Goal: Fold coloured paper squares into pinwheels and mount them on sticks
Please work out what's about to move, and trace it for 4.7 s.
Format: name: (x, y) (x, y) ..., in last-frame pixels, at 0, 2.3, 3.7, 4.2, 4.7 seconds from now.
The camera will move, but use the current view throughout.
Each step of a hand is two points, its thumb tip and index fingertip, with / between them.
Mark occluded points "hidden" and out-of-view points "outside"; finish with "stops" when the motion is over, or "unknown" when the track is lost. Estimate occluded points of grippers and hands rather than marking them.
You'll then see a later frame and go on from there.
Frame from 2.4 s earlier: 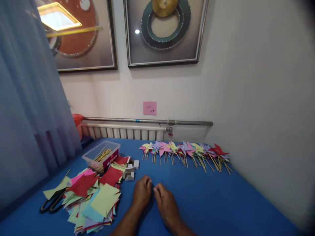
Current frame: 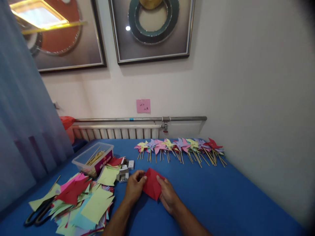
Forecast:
left hand: (145, 176)/(147, 177) (147, 180)/(153, 181) (150, 180)/(148, 184) (149, 177)/(147, 182) (150, 177)/(147, 183)
right hand: (155, 175)/(151, 177) (155, 177)/(153, 183) (153, 178)/(151, 181) (152, 179)/(149, 181) (149, 184)/(149, 180)

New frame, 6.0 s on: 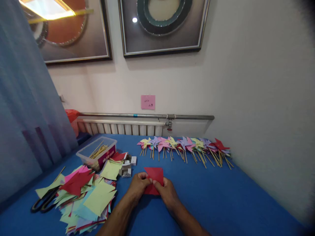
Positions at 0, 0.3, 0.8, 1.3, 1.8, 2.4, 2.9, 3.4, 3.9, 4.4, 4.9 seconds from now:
right hand: (152, 179)/(150, 179) (153, 178)/(151, 176) (152, 177)/(151, 176) (158, 182)/(151, 180) (154, 180)/(153, 183) (155, 182)/(155, 181) (155, 181)/(155, 176) (154, 182)/(153, 173) (153, 180)/(159, 164) (154, 181)/(159, 165) (153, 176)/(153, 180)

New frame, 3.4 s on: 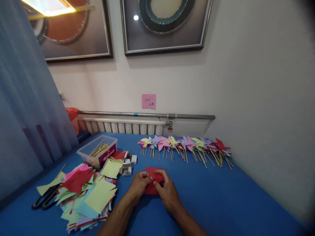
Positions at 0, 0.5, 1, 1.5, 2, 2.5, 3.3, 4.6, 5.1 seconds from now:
left hand: (155, 178)/(150, 180) (155, 176)/(150, 179) (157, 177)/(149, 181) (154, 175)/(147, 178) (155, 171)/(148, 178) stops
right hand: (155, 181)/(153, 172) (154, 179)/(160, 163) (155, 180)/(160, 164) (154, 175)/(153, 179) (152, 177)/(151, 174) (154, 175)/(155, 172) (155, 174)/(154, 176) (154, 176)/(153, 175) (153, 177)/(152, 176)

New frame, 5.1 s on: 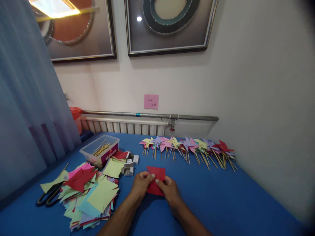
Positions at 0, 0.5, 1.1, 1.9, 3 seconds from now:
right hand: (155, 178)/(153, 177) (155, 177)/(153, 176) (154, 177)/(153, 178) (156, 175)/(158, 182) (156, 175)/(158, 182)

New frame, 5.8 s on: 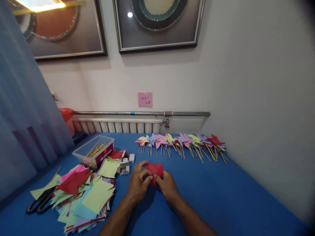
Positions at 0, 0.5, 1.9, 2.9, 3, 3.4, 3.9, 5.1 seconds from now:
red paper square for pinwheel: (155, 173) (155, 175) (151, 182) (153, 179) (154, 179) (154, 179) (151, 183) (156, 178)
left hand: (150, 176)/(153, 179) (150, 177)/(151, 180) (147, 174)/(151, 171) (147, 178)/(149, 181) (147, 178)/(149, 181) (147, 178)/(150, 181) (147, 174)/(151, 176) (148, 177)/(154, 178)

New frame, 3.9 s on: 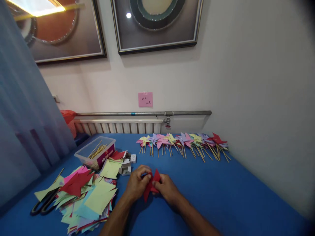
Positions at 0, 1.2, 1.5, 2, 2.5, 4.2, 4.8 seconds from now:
red paper square for pinwheel: (153, 183) (158, 178) (158, 178) (156, 178) (155, 176) (158, 174) (158, 174)
left hand: (149, 174)/(152, 177) (150, 177)/(156, 178) (149, 178)/(157, 179) (145, 171)/(152, 172) (145, 168)/(149, 173) (125, 168)/(126, 168) (127, 167)/(127, 171)
right hand: (150, 181)/(151, 183) (152, 176)/(153, 179) (153, 176)/(152, 179) (154, 175)/(153, 177) (154, 172)/(155, 175) (156, 171)/(159, 174) unknown

